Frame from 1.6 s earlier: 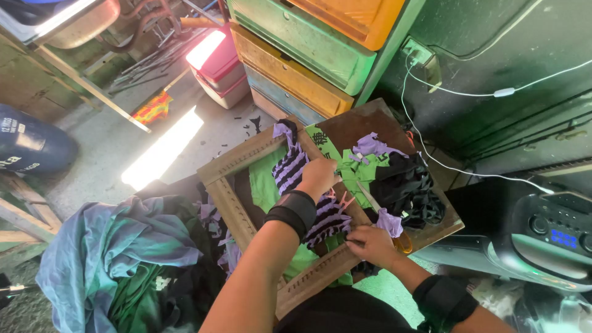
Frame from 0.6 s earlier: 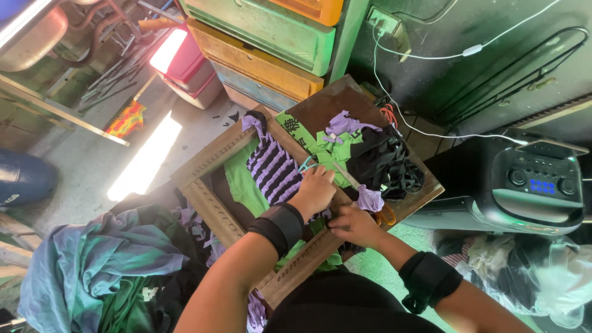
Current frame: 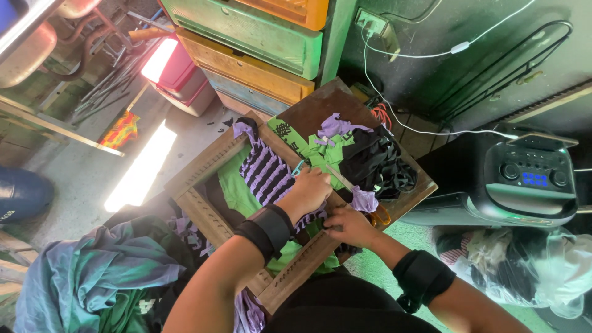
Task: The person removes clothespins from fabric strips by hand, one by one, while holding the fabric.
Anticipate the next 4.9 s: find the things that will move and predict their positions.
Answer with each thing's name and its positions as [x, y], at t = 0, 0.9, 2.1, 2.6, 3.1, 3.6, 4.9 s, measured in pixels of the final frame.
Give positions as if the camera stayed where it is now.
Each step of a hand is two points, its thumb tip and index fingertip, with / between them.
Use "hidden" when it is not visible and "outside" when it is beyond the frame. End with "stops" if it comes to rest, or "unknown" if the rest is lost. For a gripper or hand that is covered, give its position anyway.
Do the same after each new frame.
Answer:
left hand: [323, 195]/[322, 197] [323, 219]/[324, 209] [315, 200]/[317, 205] [315, 198]/[316, 201] [315, 196]/[313, 197] [325, 220]/[319, 198] [320, 202]/[319, 201]
right hand: [329, 234]/[325, 225] [330, 218]/[330, 213] [322, 208]/[320, 197] [320, 208]/[322, 204] [321, 206]/[322, 201] [323, 208]/[329, 203] [322, 228]/[320, 222]

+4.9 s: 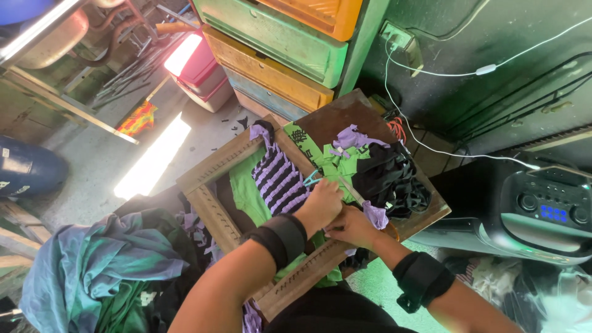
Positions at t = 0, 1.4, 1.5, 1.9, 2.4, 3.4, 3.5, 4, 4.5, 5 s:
left hand: [329, 210]/[328, 208] [325, 213]/[322, 210] [326, 213]/[323, 209] [325, 212]/[326, 206] [328, 209]/[327, 214] [328, 208]/[325, 209] [329, 210]/[326, 210] [327, 231]/[325, 209] [318, 227]/[318, 226] [327, 203]/[324, 201]
right hand: [329, 236]/[328, 230] [329, 231]/[327, 226] [329, 228]/[330, 223] [327, 215]/[329, 208] [328, 211]/[327, 206] [332, 214]/[328, 208] [331, 215]/[330, 211] [331, 215]/[340, 211] [328, 209]/[328, 205] [326, 226]/[325, 219]

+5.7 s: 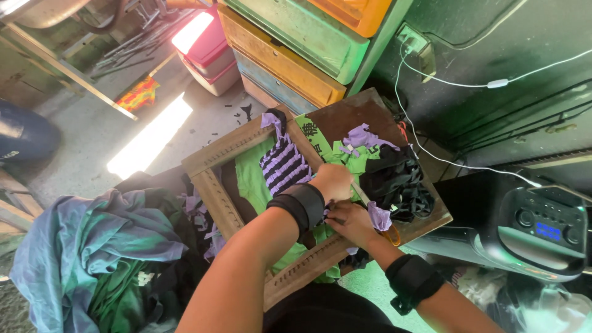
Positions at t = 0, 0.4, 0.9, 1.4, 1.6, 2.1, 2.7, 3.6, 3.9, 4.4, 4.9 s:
light pink clothespin: [325, 169] [319, 154] [318, 158] stops
purple and black woven fabric: [288, 170] [297, 190] [299, 189] [287, 173] [285, 170] [285, 170] [288, 174] stops
left hand: [345, 191]/[342, 186] [317, 159]/[310, 156] [319, 162]/[312, 158] [332, 193]/[330, 193] [327, 192]/[327, 192] [327, 191]/[326, 191] [329, 206]/[323, 202] [327, 203]/[328, 203] [327, 195]/[328, 196] stops
right hand: [327, 222]/[328, 215] [327, 222]/[329, 216] [328, 221]/[330, 216] [327, 222]/[328, 215] [327, 221]/[329, 215] [328, 220]/[329, 214] [332, 223]/[332, 216] [329, 204]/[329, 199] stops

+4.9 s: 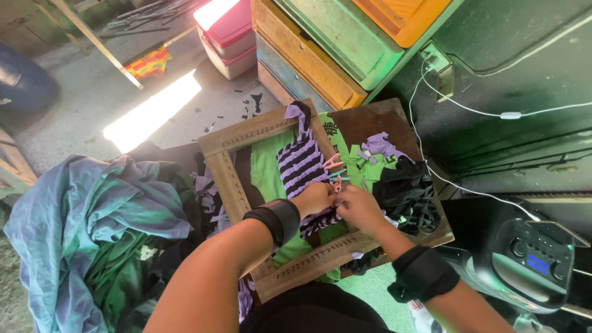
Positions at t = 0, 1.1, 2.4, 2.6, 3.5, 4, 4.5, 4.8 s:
left hand: [336, 198]/[334, 198] [317, 219]/[316, 215] [345, 198]/[341, 197] [342, 197]/[341, 196] [334, 201]/[332, 196] [336, 200]/[338, 197] stops
right hand: [339, 207]/[338, 200] [340, 202]/[339, 200] [338, 224]/[333, 214] [337, 224]/[335, 217] [345, 216]/[343, 209] [341, 202]/[344, 200] [340, 200]/[343, 198] [338, 207]/[340, 197]

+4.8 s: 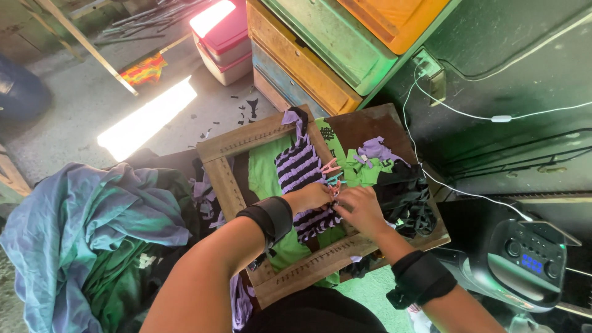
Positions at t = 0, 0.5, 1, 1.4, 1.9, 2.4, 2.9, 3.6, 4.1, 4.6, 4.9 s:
left hand: [335, 199]/[335, 200] [336, 202]/[333, 203] [329, 197]/[328, 198] [327, 199]/[326, 201] [330, 195]/[330, 195] [332, 203]/[331, 196] [332, 199]/[328, 196] [334, 197]/[332, 197] [336, 221]/[338, 193] [325, 212]/[321, 201] [322, 213]/[321, 208]
right hand: [336, 208]/[337, 198] [335, 211]/[336, 205] [348, 202]/[349, 199] [334, 205]/[333, 195] [338, 211]/[338, 206] [333, 207]/[339, 201] [328, 219]/[331, 217] [336, 201]/[338, 199] [333, 196]/[338, 198] [337, 194]/[337, 199] [343, 200]/[352, 199]

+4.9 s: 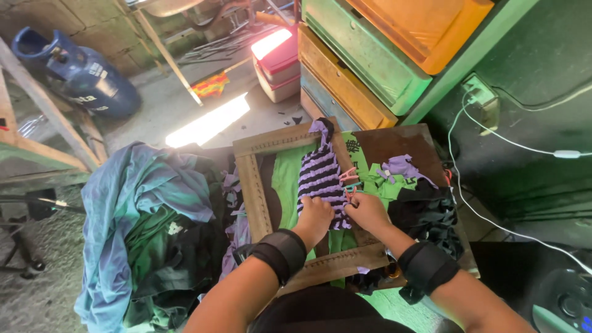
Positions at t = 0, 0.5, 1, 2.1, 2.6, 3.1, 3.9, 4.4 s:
salmon pink clothespin: [350, 195] [350, 195] hidden [327, 165] stops
left hand: [325, 217]/[326, 212] [317, 216]/[317, 211] [344, 192]/[353, 185] [324, 165]/[323, 161] [325, 169]/[324, 162] [322, 168]/[321, 164] [343, 200]/[345, 200] [343, 197]/[344, 195]
right hand: [347, 206]/[357, 208] [344, 220]/[343, 213] [341, 220]/[347, 217] [341, 219]/[347, 218] [342, 219]/[348, 217] [342, 217]/[347, 216] stops

